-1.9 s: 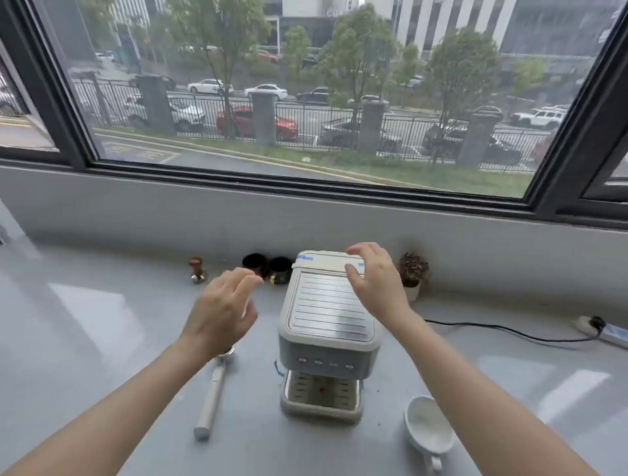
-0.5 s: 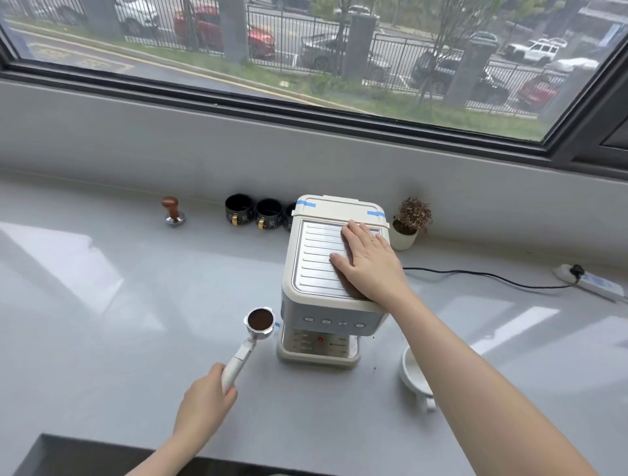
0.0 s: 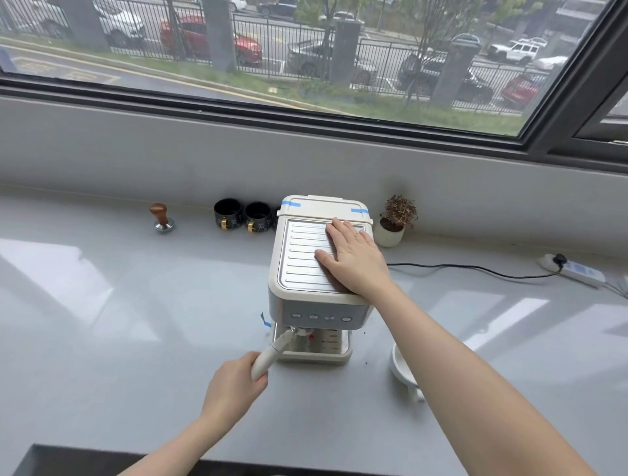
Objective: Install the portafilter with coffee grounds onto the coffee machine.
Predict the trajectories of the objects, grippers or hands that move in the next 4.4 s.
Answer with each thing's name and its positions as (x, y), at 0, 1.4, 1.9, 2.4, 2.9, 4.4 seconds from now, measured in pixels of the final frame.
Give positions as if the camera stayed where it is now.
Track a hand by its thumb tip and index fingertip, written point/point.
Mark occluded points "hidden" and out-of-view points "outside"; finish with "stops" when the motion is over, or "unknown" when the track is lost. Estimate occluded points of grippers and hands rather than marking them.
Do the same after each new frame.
portafilter with cream handle: (278, 345) (274, 325) (277, 332) (279, 333) (272, 328) (299, 340)
left hand: (259, 374)/(263, 377) (268, 338)/(278, 329) (272, 346)/(281, 334) (273, 348)/(282, 333) (268, 343)/(278, 329) (302, 360)/(295, 365)

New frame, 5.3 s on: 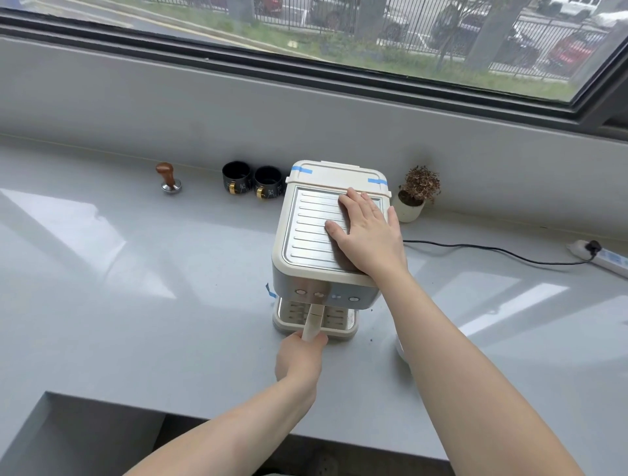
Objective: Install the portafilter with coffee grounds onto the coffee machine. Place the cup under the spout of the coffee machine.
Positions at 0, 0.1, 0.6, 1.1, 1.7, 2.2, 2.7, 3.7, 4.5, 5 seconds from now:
portafilter with cream handle: (314, 319) (314, 320) (310, 335) stops
white ceramic cup: (401, 349) (401, 349) (401, 349) (401, 349) (422, 343) (420, 344) (404, 348) (325, 317) (321, 314) (320, 312)
left hand: (318, 334)/(318, 343) (317, 334)/(317, 344) (266, 273)/(262, 259) (290, 252)/(286, 224) stops
right hand: (332, 218)/(342, 194) (332, 218)/(342, 194) (336, 220)/(346, 198) (363, 238)/(356, 218) (435, 350)/(438, 358) (426, 364)/(420, 362) (414, 368)/(408, 364) (343, 319)/(337, 321) (333, 304)/(333, 305) (340, 305)/(340, 312)

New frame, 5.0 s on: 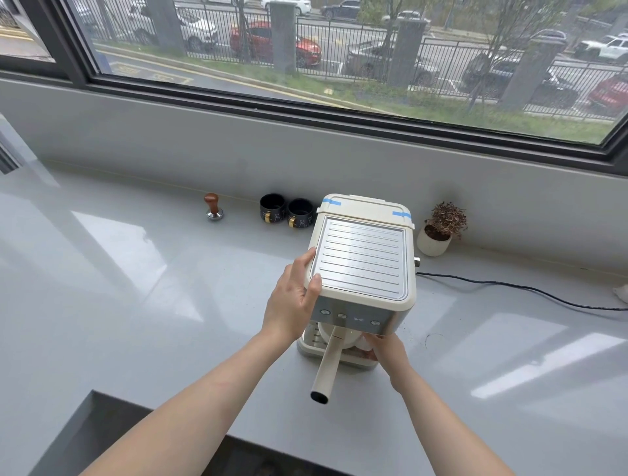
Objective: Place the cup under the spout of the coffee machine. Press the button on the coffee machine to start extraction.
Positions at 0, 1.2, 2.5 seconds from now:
right hand: (363, 331)/(363, 339) (360, 311)/(395, 281) (361, 321)/(393, 287)

